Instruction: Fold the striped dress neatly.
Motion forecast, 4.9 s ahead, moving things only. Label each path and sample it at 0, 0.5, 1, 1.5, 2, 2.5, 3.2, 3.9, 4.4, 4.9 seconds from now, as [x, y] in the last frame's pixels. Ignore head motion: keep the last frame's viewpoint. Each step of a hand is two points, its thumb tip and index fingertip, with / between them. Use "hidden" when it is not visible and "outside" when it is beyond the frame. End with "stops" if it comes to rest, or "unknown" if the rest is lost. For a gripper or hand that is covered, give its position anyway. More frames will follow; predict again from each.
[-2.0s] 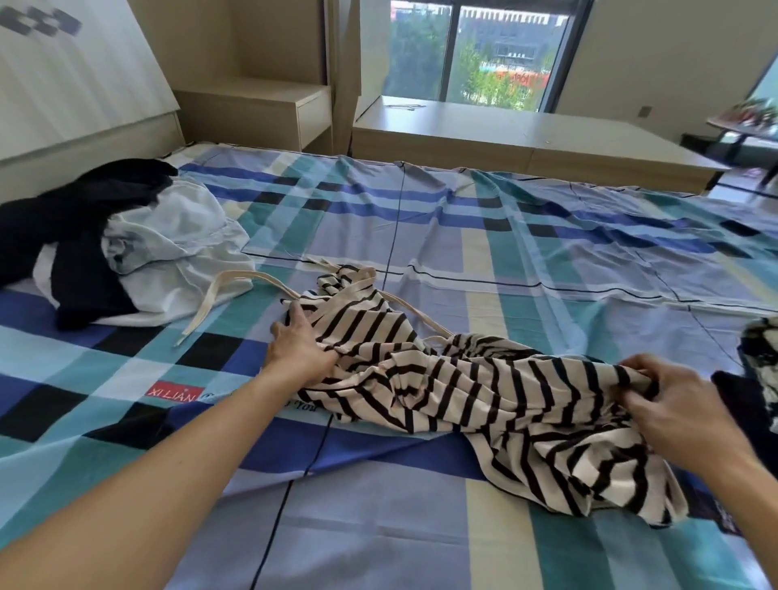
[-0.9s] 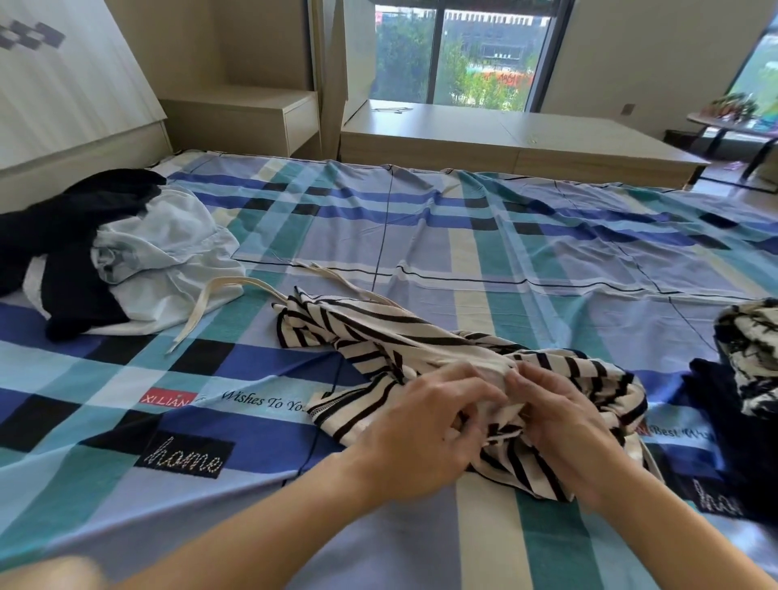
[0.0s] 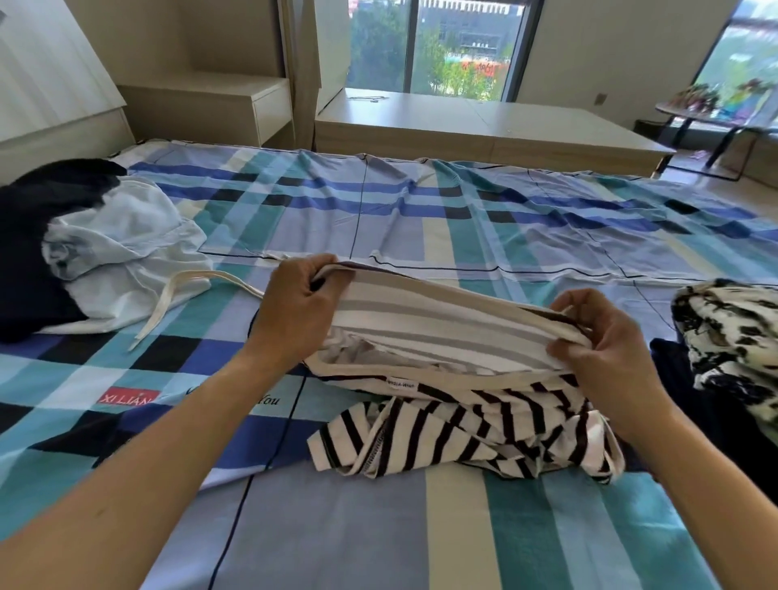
cream and black striped dress: [450, 389] [473, 385] [465, 392] [461, 367] [407, 93] outside outside hidden [371, 302] [371, 311]
left hand: [347, 266]/[326, 298] [306, 288]/[317, 281] [316, 297]/[331, 294] [296, 301]/[294, 283] outside unknown
right hand: [550, 349]/[551, 317] [642, 324]/[636, 302] [588, 352]/[575, 342] [576, 279]/[550, 288] outside unknown

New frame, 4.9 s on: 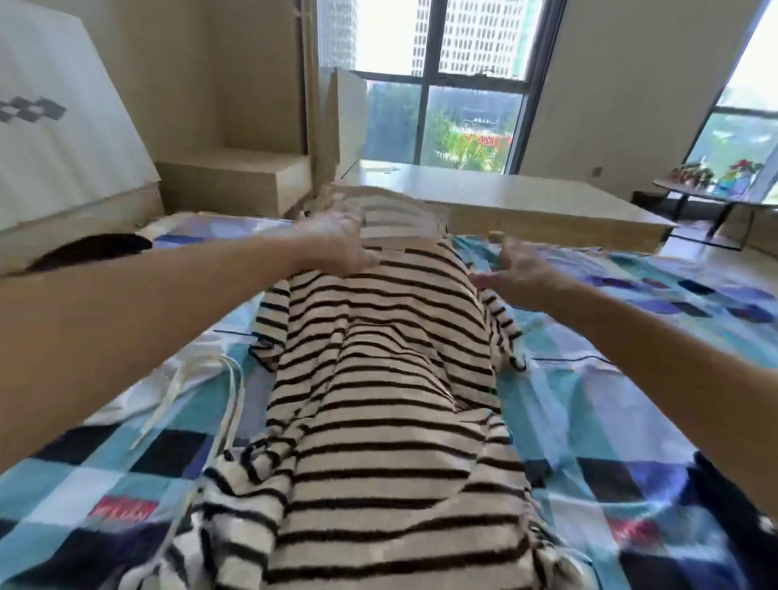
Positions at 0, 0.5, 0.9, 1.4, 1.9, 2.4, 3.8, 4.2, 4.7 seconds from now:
cream and black striped dress: [389, 414] [393, 470] [388, 460] [374, 476] [399, 465] [403, 512] [402, 453] [390, 432] [404, 427]
left hand: [378, 254]/[357, 207] outside/[289, 471] [237, 531]/[274, 505] [242, 544]/[240, 495] [217, 569]/[253, 588] outside [415, 444]/[404, 399] [405, 427]/[396, 388] [406, 428]/[392, 398]
right hand: [462, 280]/[487, 248] [497, 588]/[511, 464] [523, 554]/[499, 488] [573, 518]/[589, 458] [574, 569]/[594, 559] outside [513, 362]/[541, 341] [560, 332]/[560, 335] [559, 356]/[567, 366]

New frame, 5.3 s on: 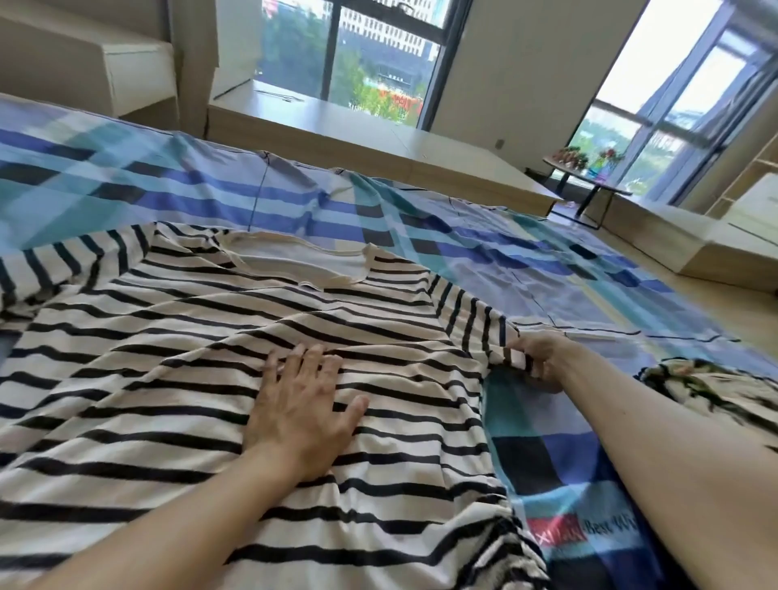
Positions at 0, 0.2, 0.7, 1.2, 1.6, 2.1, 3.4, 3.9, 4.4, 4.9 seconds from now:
cream and black striped dress: [274, 414] [263, 411] [263, 425] [261, 423] [257, 416] [250, 414] [285, 399] [279, 400] outside outside
left hand: [364, 391]/[337, 346] [365, 389]/[337, 345] [363, 391]/[336, 345] [215, 302]/[197, 293] [23, 271]/outside [27, 264]/[0, 272] [242, 282]/[218, 208] unknown
right hand: [501, 358]/[495, 353] [494, 314]/[501, 300] [394, 311]/[400, 279] [272, 314]/[290, 281] [159, 343]/[201, 299] [116, 321]/[163, 282] [366, 304]/[387, 238] [392, 200]/[393, 192] [428, 440]/[443, 439] [512, 586]/[517, 567]

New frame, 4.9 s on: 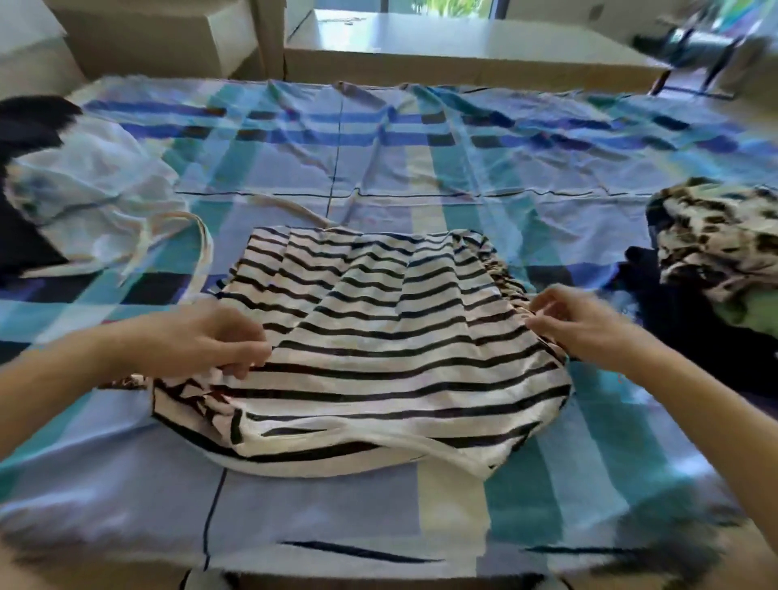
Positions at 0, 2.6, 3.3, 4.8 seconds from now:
cream and black striped dress: [371, 347] [380, 386] [376, 366] [282, 374]
left hand: [276, 351]/[262, 372] [119, 421]/[132, 415] [271, 298]/[241, 300] [224, 346]/[226, 314]
right hand: [518, 319]/[525, 316] [586, 385]/[566, 377] [520, 330]/[530, 323] [441, 295]/[433, 287]

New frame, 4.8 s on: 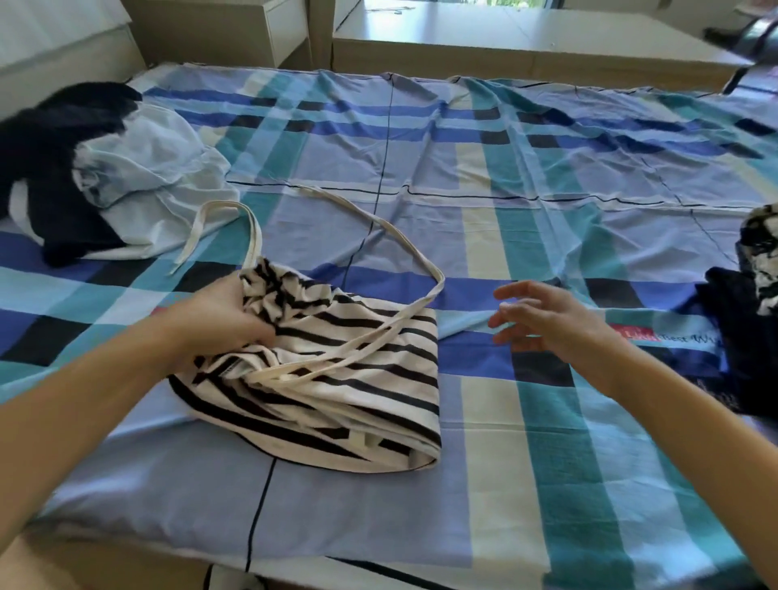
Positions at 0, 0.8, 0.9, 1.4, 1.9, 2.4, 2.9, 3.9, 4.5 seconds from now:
cream and black striped dress: [328, 377] [352, 379] [350, 377] [314, 385] [327, 390] [337, 373] [337, 378] [291, 385] [327, 380]
left hand: [273, 345]/[276, 311] [291, 326]/[260, 295] [290, 325]/[260, 290] [405, 246]/[400, 199] [332, 258]/[350, 271] [244, 243]/[217, 238] [230, 191]/[242, 208] [327, 202]/[357, 215] [333, 329]/[331, 328]
right hand: [500, 308]/[491, 299] [398, 258]/[415, 248] [389, 237]/[390, 236] [315, 76]/[302, 25] [426, 285]/[418, 271] [418, 333]/[408, 323] [422, 327]/[408, 316] [283, 116]/[279, 107] [404, 374]/[411, 340]

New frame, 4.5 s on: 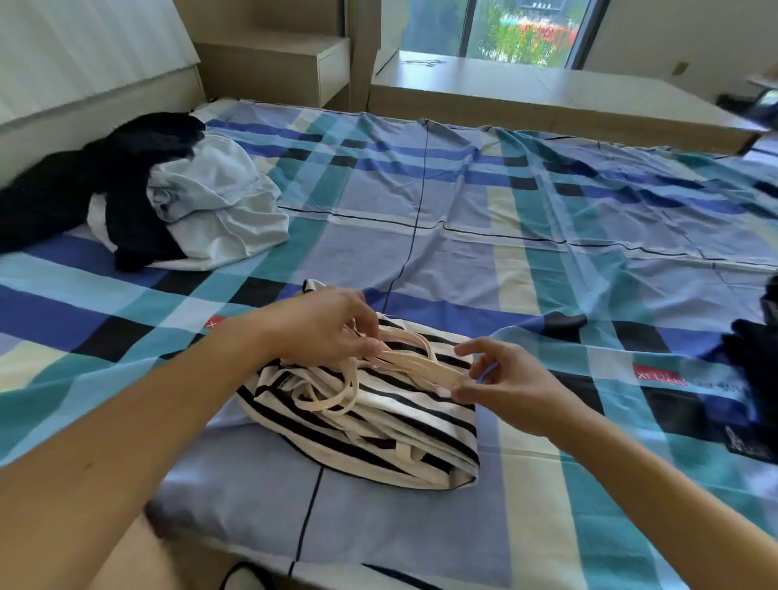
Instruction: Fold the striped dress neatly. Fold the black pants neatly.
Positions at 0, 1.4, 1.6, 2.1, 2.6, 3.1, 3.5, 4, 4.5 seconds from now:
cream and black striped dress: [371, 395] outside outside outside outside outside outside hidden hidden
left hand: [386, 347]/[382, 347] outside outside outside outside outside [700, 215]/[677, 165] [356, 241]/[345, 214] [211, 254]/[187, 243]
right hand: [446, 395]/[452, 364] outside outside outside outside outside [699, 213]/[721, 160] [407, 239]/[410, 199] [338, 260]/[337, 222]

